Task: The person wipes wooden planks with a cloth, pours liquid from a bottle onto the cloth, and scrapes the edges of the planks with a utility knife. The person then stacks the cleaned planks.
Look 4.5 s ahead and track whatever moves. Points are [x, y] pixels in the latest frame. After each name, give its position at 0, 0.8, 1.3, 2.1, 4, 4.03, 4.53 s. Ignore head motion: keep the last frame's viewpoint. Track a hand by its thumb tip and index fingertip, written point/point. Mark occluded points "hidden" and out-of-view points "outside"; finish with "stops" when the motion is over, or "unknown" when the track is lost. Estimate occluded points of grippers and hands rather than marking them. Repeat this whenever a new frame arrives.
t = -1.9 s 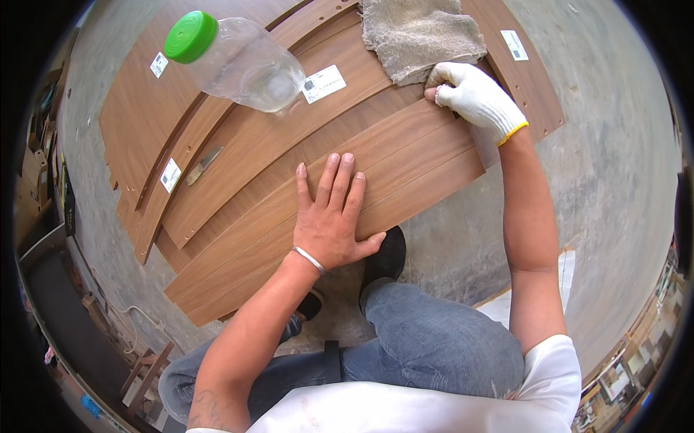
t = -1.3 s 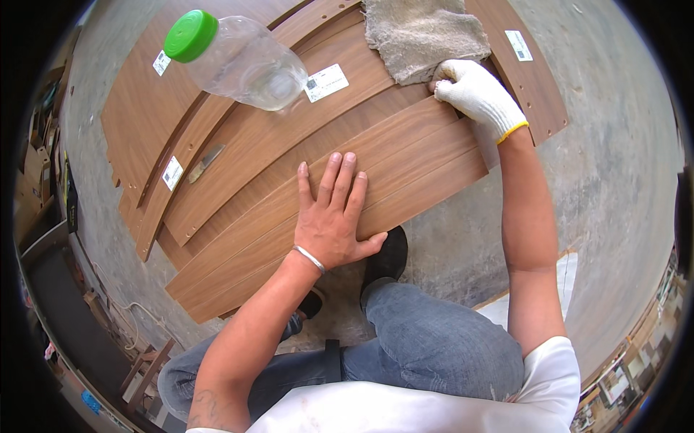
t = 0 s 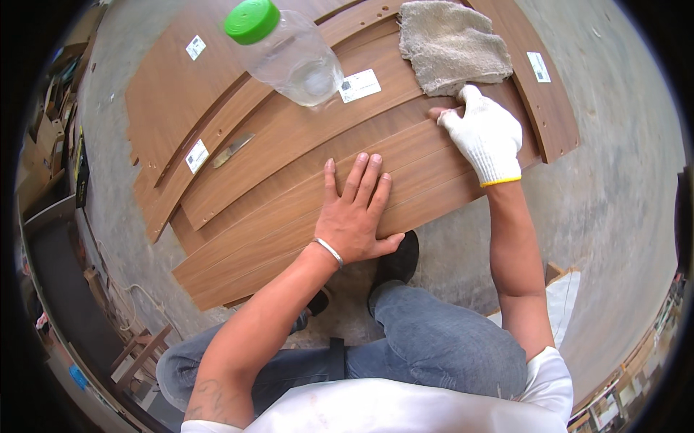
beige cloth rag: [451, 47] [456, 40] [554, 70] [564, 243] [533, 299] [572, 304] [404, 289]
clear plastic bottle with green cap: [288, 55] [288, 55] [288, 55] [335, 40] [167, 176] [164, 178] [134, 221]
left hand: [397, 236]/[387, 175] [406, 222]/[395, 159] [376, 222]/[373, 185] [357, 62]/[332, 40] [201, 168]/[184, 143] [200, 168]/[183, 143] [186, 196]/[159, 160]
right hand: [441, 108]/[468, 110] [429, 31]/[455, 4] [613, 124]/[594, 87] [629, 280]/[624, 226] [617, 349]/[637, 277] [617, 370]/[644, 298] [463, 336]/[467, 273]

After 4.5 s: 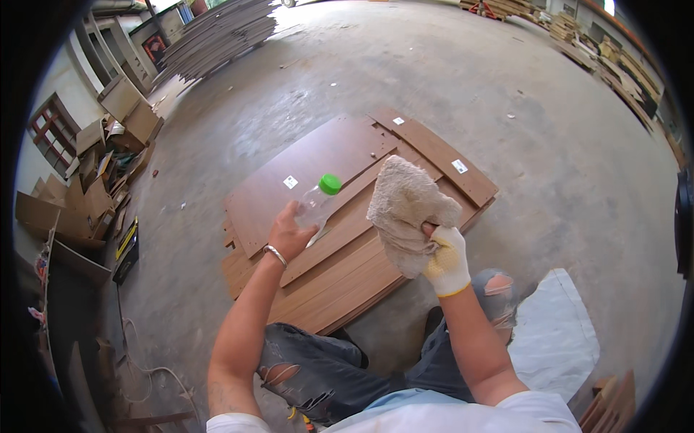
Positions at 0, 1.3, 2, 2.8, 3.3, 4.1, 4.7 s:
beige cloth rag: [409, 214] [391, 252] [389, 263] [386, 265] [383, 264] [387, 260] [378, 276]
clear plastic bottle with green cap: [312, 207] [325, 219] [340, 227] [339, 229] [321, 226] [317, 227] [332, 229]
left hand: [315, 225]/[303, 209] [319, 221]/[329, 213] [340, 232]/[348, 226] [331, 232]/[343, 225] [313, 227]/[324, 222] [308, 229]/[318, 224] [332, 240]/[327, 223]
right hand: [432, 220]/[423, 203] [409, 244]/[391, 238] [417, 242]/[389, 239] [416, 243]/[386, 242] [417, 244]/[387, 241] [421, 242]/[394, 237] [412, 258]/[388, 255]

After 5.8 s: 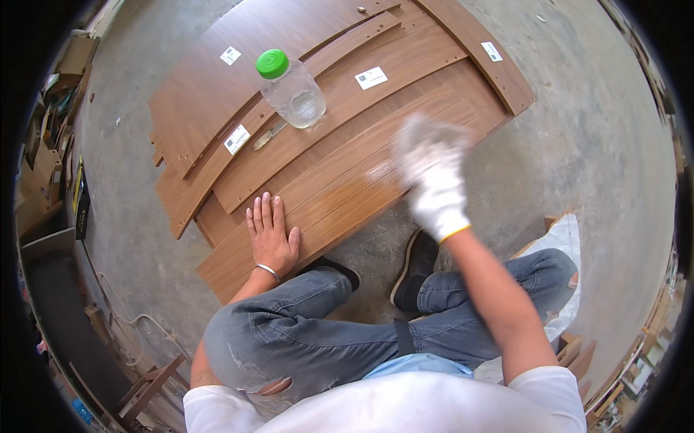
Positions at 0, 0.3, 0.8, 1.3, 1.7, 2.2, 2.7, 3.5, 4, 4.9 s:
beige cloth rag: [429, 149] [342, 213] [385, 177] [434, 147] [383, 177] [477, 114] [416, 117] [443, 109] [478, 113] [411, 110]
right hand: [406, 184]/[406, 160] [345, 232]/[334, 207] [380, 208]/[377, 180] [405, 182]/[410, 158] [380, 211]/[376, 188] [448, 130]/[465, 109] [414, 124]/[419, 98] [428, 130]/[431, 111] [448, 134]/[463, 113] [386, 136]/[382, 111]

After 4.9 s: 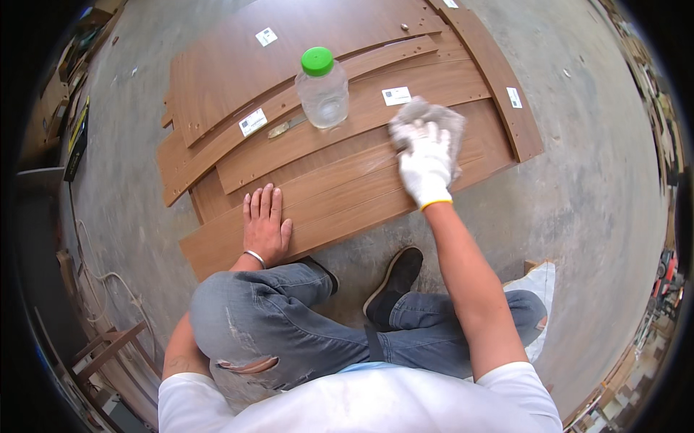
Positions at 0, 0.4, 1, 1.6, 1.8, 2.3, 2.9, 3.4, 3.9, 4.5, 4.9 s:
beige cloth rag: [427, 134] [359, 157] [485, 150] [448, 177] [380, 209] [455, 180] [499, 164] [477, 165] [475, 147] [457, 133] [447, 128]
right hand: [397, 154]/[399, 129] [352, 182]/[343, 162] [457, 167]/[471, 145] [420, 207]/[434, 181] [369, 246]/[365, 215] [423, 204]/[439, 181] [473, 176]/[497, 164] [456, 175]/[479, 162] [444, 161]/[459, 141] [427, 147]/[435, 122] [423, 143]/[429, 122]

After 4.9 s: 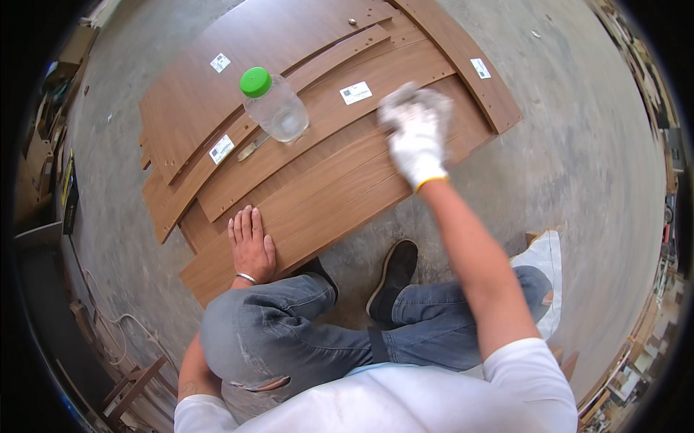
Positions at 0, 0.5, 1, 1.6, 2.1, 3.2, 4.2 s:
beige cloth rag: [415, 115] [344, 174] [435, 123] [435, 123] hidden [434, 126] [435, 128]
small knife with pale handle: [253, 146] [253, 146] [253, 146] [253, 146] [253, 146] [257, 156] [341, 145]
left hand: [267, 238]/[254, 210] [267, 238]/[254, 210] [326, 187]/[335, 164] [335, 169]/[345, 154] [339, 162]/[344, 154] [250, 169]/[244, 162] [337, 145]/[331, 147]
right hand: [393, 135]/[396, 112] [341, 203]/[330, 175] [413, 147]/[420, 117] [411, 147]/[418, 117] unknown

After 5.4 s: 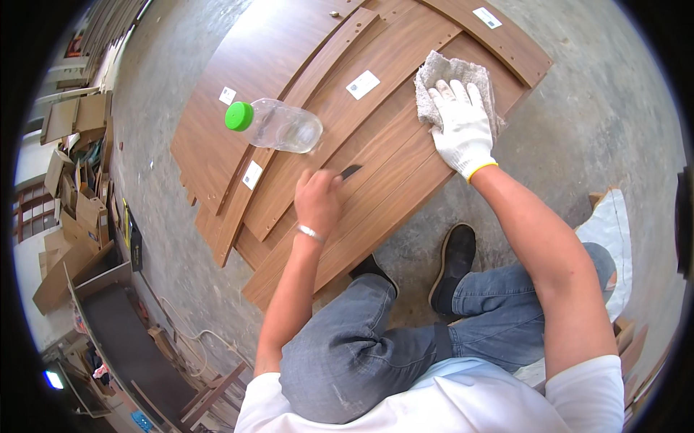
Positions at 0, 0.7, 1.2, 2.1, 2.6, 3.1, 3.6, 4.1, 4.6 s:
beige cloth rag: hidden [456, 91] [460, 90] [300, 238] [463, 103] [459, 105] stops
small knife with pale handle: [338, 179] [271, 192] stops
left hand: [337, 176]/[335, 178] [379, 192]/[367, 161] [366, 253]/[372, 239] [293, 264]/[271, 249] [306, 229]/[297, 217] [328, 188]/[330, 188] [328, 187]/[327, 188] [292, 196]/[298, 203] [273, 268]/[254, 255]

